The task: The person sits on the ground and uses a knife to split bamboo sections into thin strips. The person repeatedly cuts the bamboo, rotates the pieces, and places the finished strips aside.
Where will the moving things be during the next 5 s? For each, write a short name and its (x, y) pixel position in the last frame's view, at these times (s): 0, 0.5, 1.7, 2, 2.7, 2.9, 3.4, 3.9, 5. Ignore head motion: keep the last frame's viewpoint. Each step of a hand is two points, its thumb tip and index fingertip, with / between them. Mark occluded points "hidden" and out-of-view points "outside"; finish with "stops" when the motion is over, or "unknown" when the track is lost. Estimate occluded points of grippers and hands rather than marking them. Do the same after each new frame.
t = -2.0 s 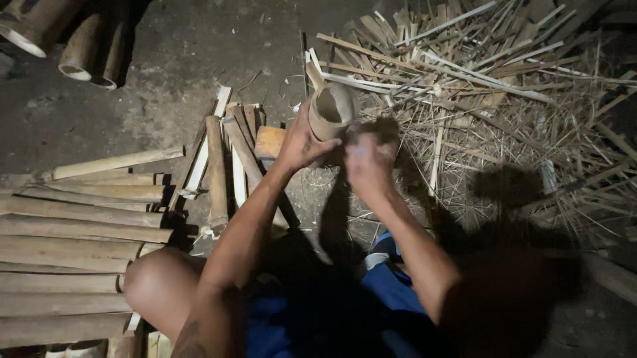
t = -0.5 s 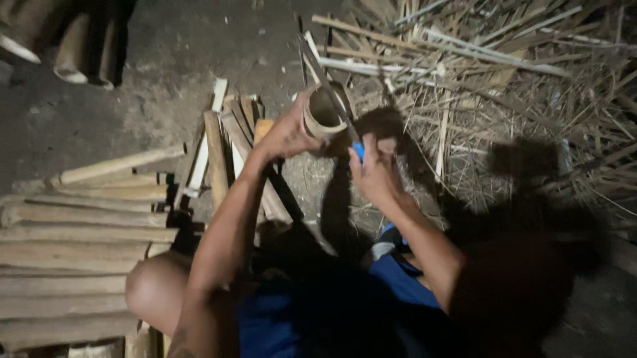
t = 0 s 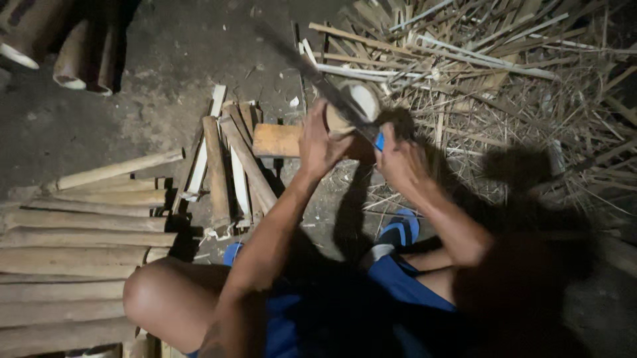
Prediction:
machete with blue handle: (328, 92) (341, 73) (342, 110) (398, 100) (398, 104) (387, 98) (351, 74) (340, 84) (328, 111)
bamboo section, cut down to a slat: (348, 111) (331, 126) (335, 116) (339, 113) (355, 128) (357, 126) (329, 124) (317, 119) (318, 119)
pale bamboo slat: hidden (302, 138) (228, 174) stops
bamboo slat with white inner face: hidden hidden hidden hidden hidden (321, 127) (227, 176) (245, 172) (245, 172)
left hand: (353, 135)/(325, 97) (320, 144)/(315, 103) (345, 140)/(320, 90) (346, 140)/(324, 88) (351, 136)/(336, 102) (337, 139)/(334, 110) (237, 130)/(218, 114) (333, 148)/(305, 97) (325, 147)/(313, 93)
right hand: (375, 152)/(383, 139) (350, 120)/(358, 101) (364, 164)/(371, 138) (382, 166)/(395, 153) (383, 134)/(399, 116) (375, 113)/(389, 85) (355, 109)/(357, 93) (347, 136)/(353, 111) (344, 157)/(352, 147)

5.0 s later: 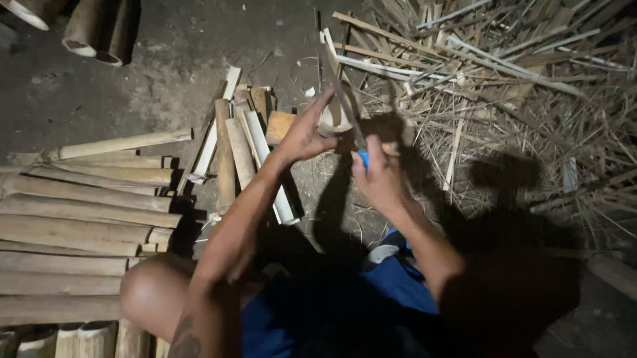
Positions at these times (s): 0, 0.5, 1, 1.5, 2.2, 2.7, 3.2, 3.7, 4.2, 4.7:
machete with blue handle: (347, 107) (357, 93) (330, 69) (386, 64) (352, 85) (347, 90) (353, 94) (345, 155) (345, 151) (359, 132)
bamboo section, cut down to a slat: (336, 114) (350, 105) (341, 91) (337, 96) (338, 109) (352, 100) (373, 88) (336, 116) (336, 116) (329, 105)
tan bamboo slat: hidden hidden hidden hidden hidden (335, 116) (338, 121) (260, 112) (231, 159) (234, 169)
left hand: (338, 143)/(332, 86) (346, 134)/(338, 84) (344, 125)/(324, 77) (339, 130)/(328, 80) (340, 135)/(336, 79) (340, 145)/(332, 109) (348, 138)/(348, 125) (272, 84)/(251, 71) (252, 119)/(229, 102) (320, 138)/(314, 134)
right hand: (358, 156)/(368, 147) (369, 145)/(376, 132) (370, 128)/(380, 113) (384, 112)/(392, 102) (365, 140)/(376, 117) (355, 144)/(373, 127) (379, 137)/(383, 139) (363, 191)/(372, 182) (355, 188)/(363, 182) (358, 172)/(364, 170)

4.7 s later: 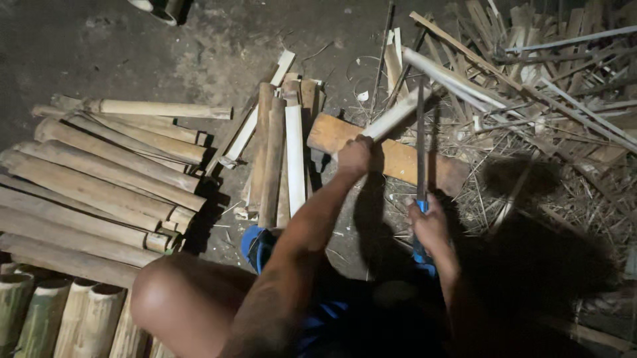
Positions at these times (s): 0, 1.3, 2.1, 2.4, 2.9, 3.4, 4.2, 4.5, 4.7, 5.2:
machete with blue handle: (421, 159) (430, 149) (433, 159) (427, 168) (384, 182) (396, 183) (479, 150) (463, 143) (465, 144) (444, 144)
bamboo section, cut down to a slat: (393, 117) (401, 167) (435, 145) (447, 155) (344, 105) (324, 110) (436, 166) (434, 173) stops
narrow bamboo slat: hidden hidden hidden hidden (320, 169) (333, 189) stops
left hand: (374, 150)/(368, 144) (410, 181)/(416, 165) (445, 151)/(455, 132) (454, 152)/(468, 139) (314, 72)/(306, 69) (332, 78)/(335, 47) (432, 188)/(448, 145) (433, 190)/(448, 152) (434, 191)/(449, 152) (429, 187)/(440, 147)
right hand: (408, 201)/(414, 200) (422, 207)/(438, 180) (425, 178)/(442, 164) (423, 190)/(437, 174) (384, 215)/(394, 204) (397, 216)/(402, 208) (460, 224)/(479, 201) (446, 220)/(456, 201) (449, 220)/(459, 198) (438, 208)/(457, 196)

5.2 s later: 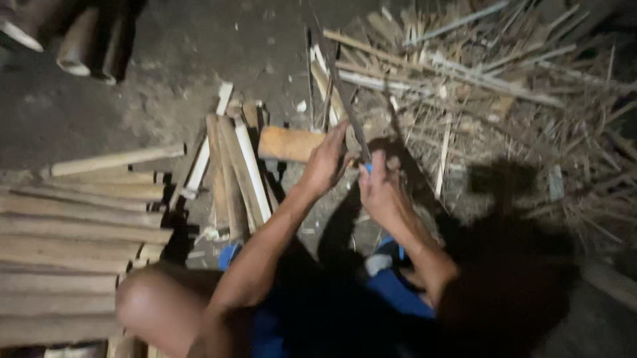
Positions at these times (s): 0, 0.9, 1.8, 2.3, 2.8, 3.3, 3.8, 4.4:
machete with blue handle: (348, 109) (342, 87) (318, 125) (320, 144) (320, 140) (321, 150) (325, 161) (310, 125)
bamboo section, cut down to a slat: (351, 142) (332, 121) (309, 130) (312, 133) (292, 108) (285, 105) (266, 106) (288, 123)
left hand: (353, 152)/(347, 114) (290, 164)/(286, 124) (285, 33)/(271, 33) (290, 84)/(283, 78) (286, 81)/(272, 52) (279, 77)/(251, 55) (261, 82)/(255, 71) (290, 106)/(282, 103)
right hand: (362, 166)/(374, 151) (363, 136)/(371, 122) (333, 155)/(342, 145) (325, 162)/(331, 153) (331, 162)/(334, 147) (330, 174)/(334, 161) (343, 193)/(346, 178) (334, 163)/(334, 172)

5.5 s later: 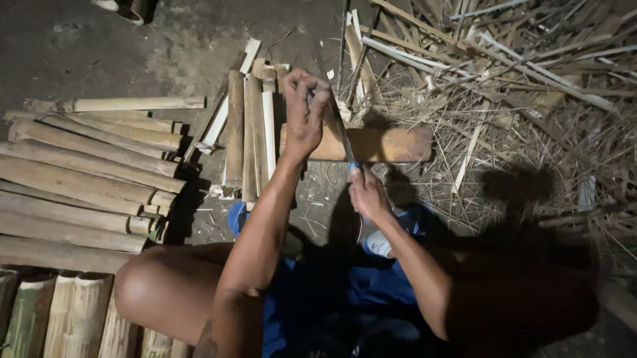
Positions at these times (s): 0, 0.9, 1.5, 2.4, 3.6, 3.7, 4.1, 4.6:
machete with blue handle: (340, 127) (339, 128) (367, 155) (354, 145) (347, 136) (338, 130) (361, 143) (300, 147)
bamboo section, cut down to a slat: (323, 109) (321, 110) (346, 159) (317, 130) (314, 111) (308, 107) (295, 98) (222, 107)
left hand: (325, 92)/(324, 81) (313, 86)/(311, 87) (351, 145)/(351, 133) (280, 99)/(298, 103) (320, 95)/(286, 80) (313, 91)/(276, 81) (316, 114)/(296, 99) (257, 143)/(238, 143)
right hand: (357, 174)/(353, 184) (350, 163)/(350, 168) (366, 179)/(364, 195) (359, 179)/(360, 184) (363, 172)/(364, 178) (355, 171)/(354, 175) (368, 169)/(368, 181) (319, 171)/(322, 187)

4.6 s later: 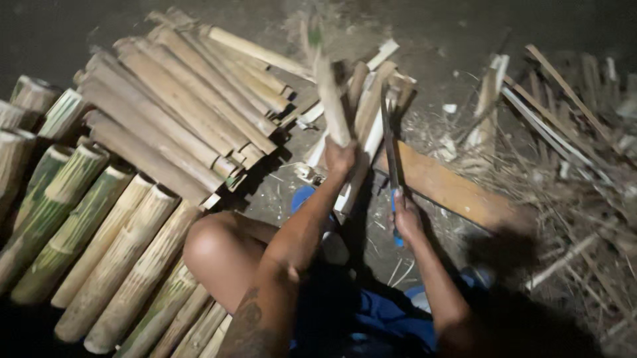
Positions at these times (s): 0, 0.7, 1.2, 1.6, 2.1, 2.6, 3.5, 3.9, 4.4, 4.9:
machete with blue handle: (391, 164) (382, 177) (399, 172) (430, 165) (553, 175) (562, 175) (561, 162) (585, 165) (535, 156) (452, 202)
bamboo section, cut down to a slat: (330, 94) (253, 70) stops
brown bamboo slat: (353, 89) (344, 120) (337, 98) (371, 80) (468, 136) (507, 195) (528, 199) (536, 192) (511, 171) (475, 202)
left hand: (355, 141)/(336, 133) (342, 154)/(334, 148) (339, 144)/(324, 139) (375, 135)/(367, 113) (491, 144)/(483, 105) (501, 213)/(523, 174) (515, 214)/(538, 176) (510, 204)/(535, 166) (542, 77)/(538, 58) (456, 129)/(455, 111)
right hand: (398, 194)/(392, 210) (392, 206)/(389, 221) (402, 204)/(398, 216) (420, 206)/(421, 206) (511, 240)/(523, 225) (530, 247)/(549, 224) (530, 244)/(549, 244) (554, 242)/(573, 235) (526, 215)/(544, 205) (459, 221)/(475, 200)

